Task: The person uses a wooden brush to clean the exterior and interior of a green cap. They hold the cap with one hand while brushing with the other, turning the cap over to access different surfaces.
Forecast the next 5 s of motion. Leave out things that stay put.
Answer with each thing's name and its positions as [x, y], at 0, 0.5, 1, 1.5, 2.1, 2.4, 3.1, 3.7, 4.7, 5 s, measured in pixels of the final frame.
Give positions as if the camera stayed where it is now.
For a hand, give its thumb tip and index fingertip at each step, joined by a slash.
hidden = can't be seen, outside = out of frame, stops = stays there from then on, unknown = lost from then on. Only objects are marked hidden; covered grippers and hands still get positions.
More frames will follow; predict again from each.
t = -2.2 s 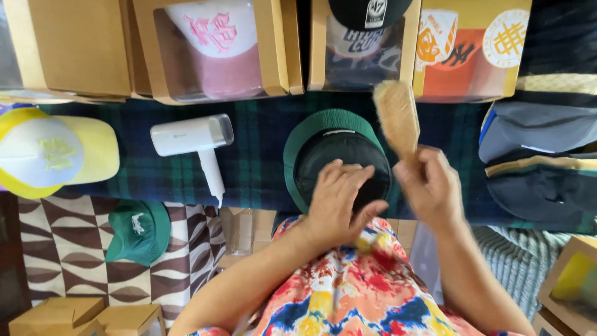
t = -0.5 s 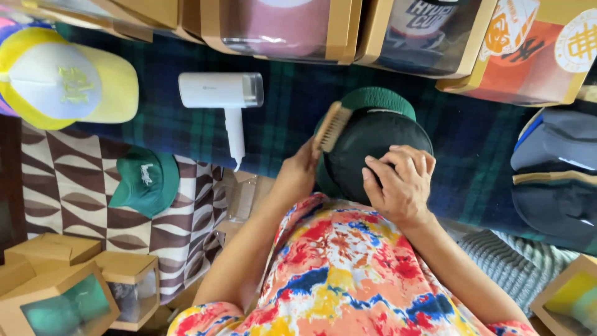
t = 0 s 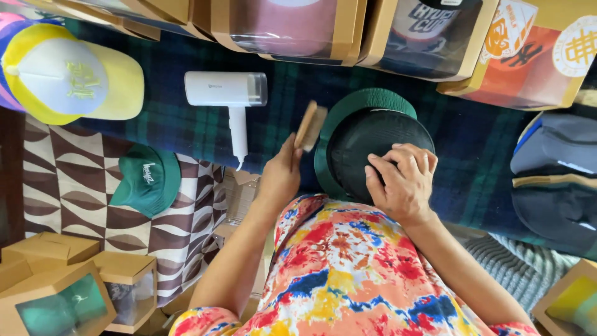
wooden brush: [308, 129] [329, 118] [414, 108] [379, 104] [361, 106] [342, 119] [320, 158] [304, 160] [314, 184] [341, 199]
left hand: [301, 152]/[297, 140] [316, 131]/[319, 118] [385, 103]/[380, 98] [370, 99]/[366, 100] [336, 117]/[336, 108] [320, 146]/[317, 122] [317, 185]/[308, 162] [313, 189]/[301, 165] [322, 216]/[318, 185] [307, 163]/[323, 169]
right hand: [367, 165]/[369, 158] [368, 166]/[370, 159] [368, 167]/[369, 161] [367, 168]/[369, 160] [368, 167]/[370, 159] [368, 165]/[371, 158] [366, 164]/[369, 158] [367, 165]/[370, 159] [342, 218]/[341, 205] [360, 221]/[362, 219]

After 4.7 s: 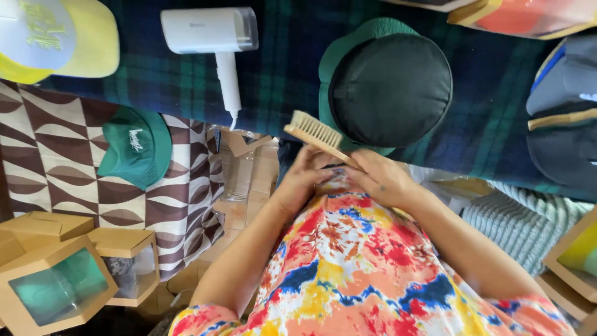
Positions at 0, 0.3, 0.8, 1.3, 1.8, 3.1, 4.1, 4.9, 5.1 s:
wooden brush: [319, 137] [349, 155] [341, 144] [375, 165] [365, 160] [420, 147] [427, 121] [463, 102] [427, 120]
left hand: [329, 172]/[323, 140] [310, 120]/[327, 126] [318, 114]/[328, 125] [330, 123]/[333, 126] [328, 137]/[330, 139] [383, 111]/[383, 82] [403, 118]/[415, 97] [439, 117]/[447, 104] [438, 113]/[447, 101]
right hand: [351, 171]/[349, 159] [370, 177]/[372, 176] [371, 177]/[373, 171] [399, 179]/[399, 178] [398, 180]/[399, 175] [397, 170]/[391, 175] [426, 147]/[416, 150] [456, 136]/[442, 136] [423, 146]/[410, 158]

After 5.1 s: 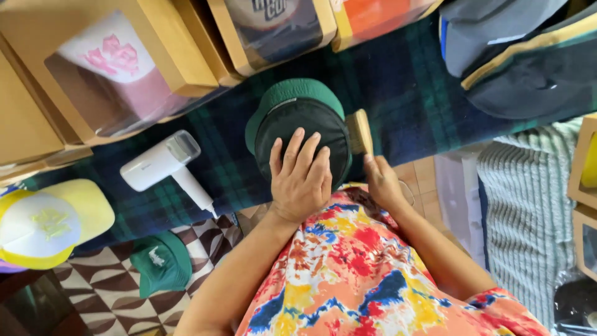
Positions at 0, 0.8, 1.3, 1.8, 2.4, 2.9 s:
wooden brush: [361, 135] [354, 182] [369, 187] [387, 135] [302, 172] [303, 120]
left hand: [326, 164]/[329, 150] [317, 141]/[309, 116] [308, 137]/[306, 113] [276, 130]/[279, 110] [310, 205]/[307, 192] [320, 197]/[324, 192]
right hand: [369, 159]/[367, 172] [343, 206]/[334, 214] [348, 203]/[337, 215] [377, 169]/[379, 163] [339, 173]/[346, 164] [338, 144]/[351, 137]

